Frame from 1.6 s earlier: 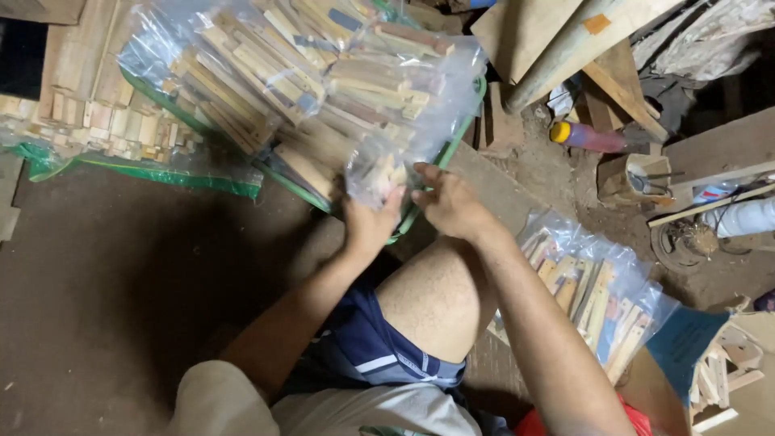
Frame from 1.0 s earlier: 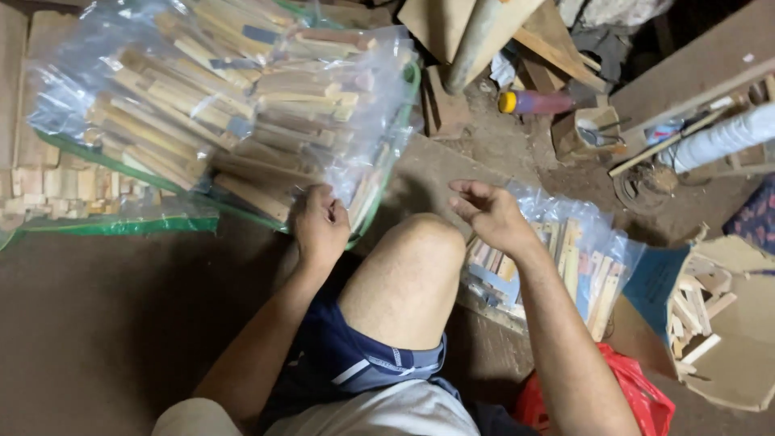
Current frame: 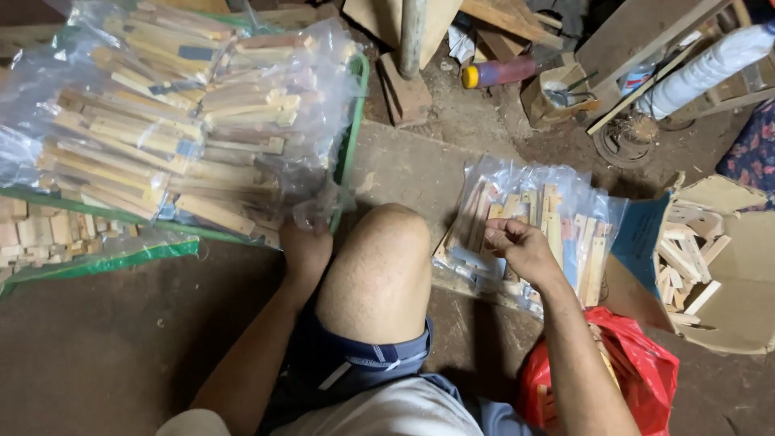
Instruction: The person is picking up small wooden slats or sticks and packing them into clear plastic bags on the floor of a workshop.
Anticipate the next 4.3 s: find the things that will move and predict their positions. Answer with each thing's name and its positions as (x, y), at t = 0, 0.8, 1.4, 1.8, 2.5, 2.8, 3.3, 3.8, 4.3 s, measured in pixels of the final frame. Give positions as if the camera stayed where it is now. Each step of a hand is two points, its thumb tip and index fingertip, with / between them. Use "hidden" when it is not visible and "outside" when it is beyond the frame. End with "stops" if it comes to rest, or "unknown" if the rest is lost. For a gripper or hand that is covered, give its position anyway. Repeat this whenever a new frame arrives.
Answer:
clear bag of wooden slats: (309, 203) (290, 228) stops
clear bag of wooden slats: (549, 230) (549, 230) (541, 219) (566, 217) (604, 259) (616, 247) (593, 268) (593, 267) (615, 285)
left hand: (323, 223)/(318, 219) (501, 156)/(505, 156) (572, 138)/(561, 150) (590, 207)/(550, 172) (602, 255)/(608, 241) (650, 242)/(611, 217) (616, 261)/(613, 231) (591, 239)/(592, 235) (616, 261)/(603, 258)
right hand: (483, 232)/(484, 227) (576, 205)/(593, 189) (518, 237)/(541, 240) (547, 254)/(553, 264) (651, 230)/(637, 252) (650, 238)/(638, 262) (615, 262)/(599, 277) (618, 276)/(602, 287) (642, 299)/(620, 317)

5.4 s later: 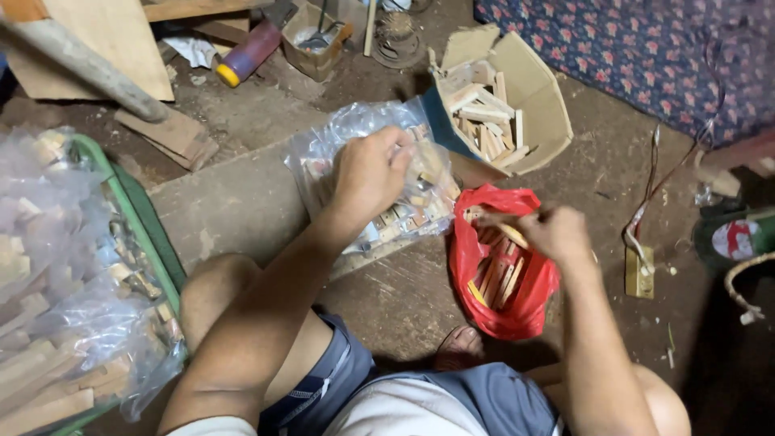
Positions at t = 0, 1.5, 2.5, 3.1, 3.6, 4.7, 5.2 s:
clear bag of wooden slats: (412, 170) (414, 173) (420, 168) (412, 174) (418, 165) (420, 133) (415, 140)
wooden slat: (499, 219) (424, 164) hidden hidden hidden hidden hidden
wooden slat: hidden hidden hidden (425, 160) (422, 140) hidden hidden
pale wooden slat: hidden hidden hidden hidden hidden (530, 62) (422, 124)
left hand: (413, 156)/(414, 151) (410, 139)/(413, 136) (426, 139)/(426, 132) (415, 142)/(415, 143) (410, 143)/(411, 144) (404, 101)/(406, 113) (409, 110)/(413, 110)
right hand: (521, 227)/(528, 234) (434, 161)/(448, 167) (520, 241)/(527, 252) (444, 167)/(439, 154) (441, 150)/(423, 144) (572, 37)/(576, 31) (423, 136)/(410, 122)

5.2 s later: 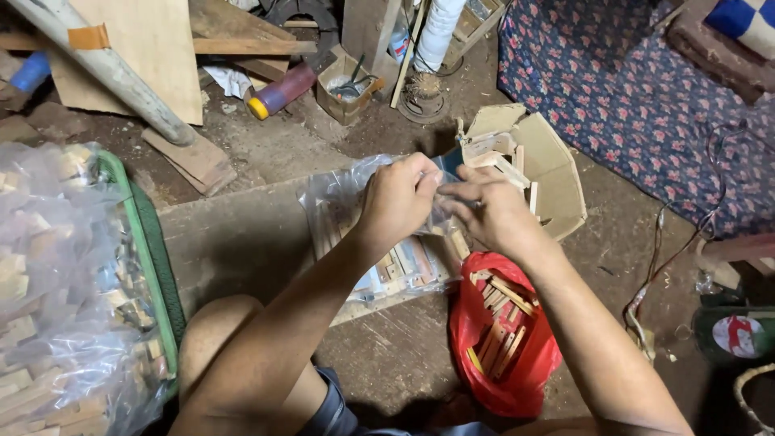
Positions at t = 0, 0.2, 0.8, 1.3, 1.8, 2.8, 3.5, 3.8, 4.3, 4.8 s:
clear bag of wooden slats: (436, 208) (442, 202) (446, 200) (446, 199) (429, 209) (438, 149) (337, 231) (313, 228) (59, 169) (83, 262)
pinkish wooden slat: hidden hidden hidden (556, 160) (441, 190) hidden hidden hidden hidden hidden
left hand: (435, 179)/(438, 178) (432, 177)/(434, 176) (442, 172)/(440, 173) (434, 173)/(432, 185) (432, 178)/(435, 177) (439, 193)/(427, 182) (297, 124)/(304, 106) (286, 159)/(299, 150) outside (42, 281)/(44, 271)
right hand: (445, 206)/(434, 191) (528, 146)/(531, 140) (492, 187)/(490, 175) (557, 161)/(564, 154) (444, 209)/(439, 198) (405, 256)/(401, 232) (310, 297)/(344, 268) (330, 271)/(335, 272) (107, 225)/(143, 199) (133, 286)/(139, 276)

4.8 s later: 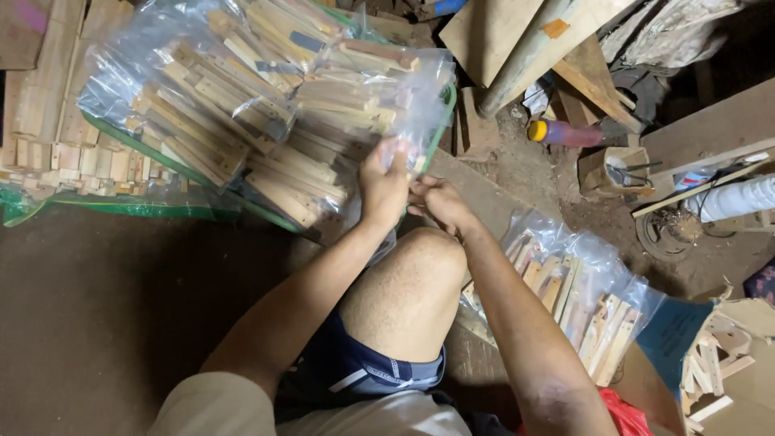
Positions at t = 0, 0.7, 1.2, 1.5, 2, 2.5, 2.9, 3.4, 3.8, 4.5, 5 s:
clear bag of wooden slats: hidden (558, 298) (558, 298) (574, 298) (575, 305) (589, 322) (590, 320) (580, 323) (583, 342) (617, 347) (633, 364)
left hand: (407, 144)/(407, 138) (433, 150)/(417, 131) (585, 263)/(578, 244) (608, 268)/(580, 240) (631, 283)/(632, 282) (619, 320)/(598, 305) (625, 304)/(620, 305) (609, 329)/(612, 316) (614, 338)/(604, 340) (665, 337)/(652, 336) (698, 363)/(698, 361)
right hand: (409, 182)/(406, 177) (513, 288)/(512, 293) (537, 320)/(548, 327) (543, 328)/(552, 344) (572, 325)/(564, 329) (632, 331)/(625, 345) (644, 342)/(635, 349) (610, 331)/(606, 320) (620, 356)/(619, 336) (722, 418)/(714, 422) (577, 433)/(579, 422)

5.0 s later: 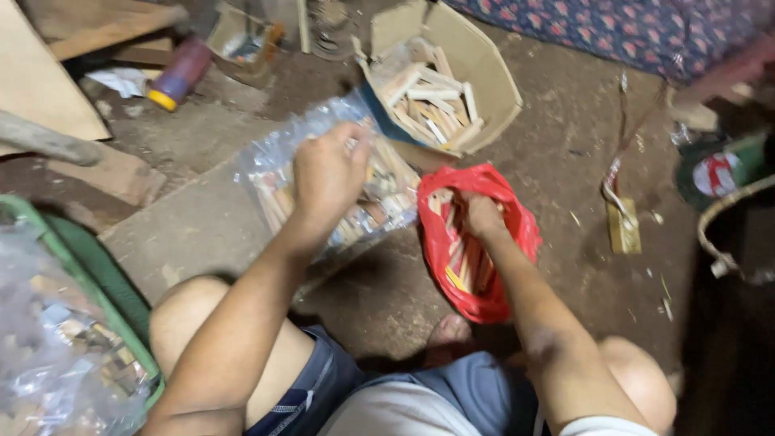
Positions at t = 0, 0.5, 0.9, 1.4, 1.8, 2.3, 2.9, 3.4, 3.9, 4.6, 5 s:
clear bag of wooden slats: (378, 176) (380, 179) (377, 185) (374, 192) (382, 179) (370, 176) (379, 179) (373, 190) (366, 162) (351, 150) (355, 146)
wooden slat: hidden (455, 195) (375, 169) hidden hidden hidden hidden hidden hidden hidden hidden
yellow wooden slat: hidden hidden hidden hidden hidden (488, 221) (473, 153) hidden hidden hidden hidden
left hand: (365, 142)/(367, 139) (371, 151)/(370, 152) (365, 158)/(366, 160) (370, 164)/(373, 167) (358, 162)/(363, 158) (362, 154)/(364, 154) (361, 157)/(359, 166) (362, 159)/(363, 159) (340, 141)/(343, 142) (333, 123)/(333, 121) (327, 118)/(329, 126)
right hand: (463, 218)/(459, 209) (476, 207)/(480, 197) (398, 173)/(397, 156) (386, 184)/(394, 189) (464, 131)/(462, 126) (494, 210)/(512, 219) (530, 146)/(536, 132) (384, 170)/(391, 174) (441, 81)/(438, 76) (397, 110)/(422, 121) (482, 63)/(472, 63)

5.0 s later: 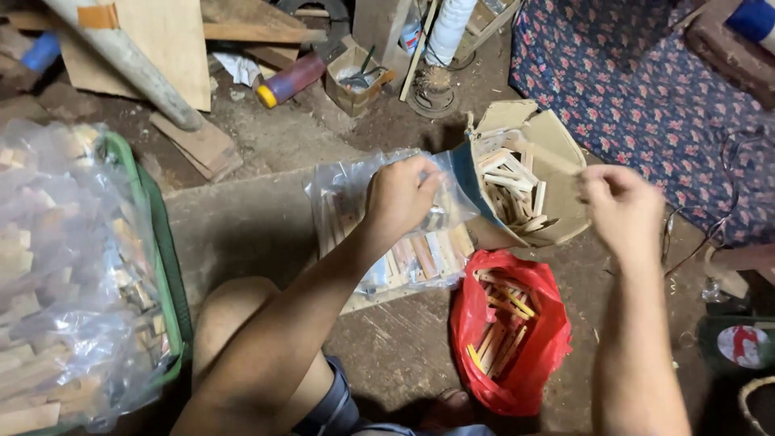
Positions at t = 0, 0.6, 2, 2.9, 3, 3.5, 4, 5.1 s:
clear bag of wooden slats: (442, 203) (432, 214) (437, 205) (410, 204) (399, 207) (276, 170) outside outside
left hand: (439, 175)/(435, 181) (439, 178)/(439, 178) (435, 179)/(433, 176) (420, 224)/(379, 130) (433, 246)/(382, 146) (245, 135)/(241, 112) outside outside
right hand: (590, 179)/(579, 174) (446, 199)/(449, 195) (485, 206)/(481, 192) (447, 143)/(449, 165) (415, 133)/(414, 150) (336, 183)/(331, 172) (104, 274)/(96, 229) (79, 298)/(65, 274)

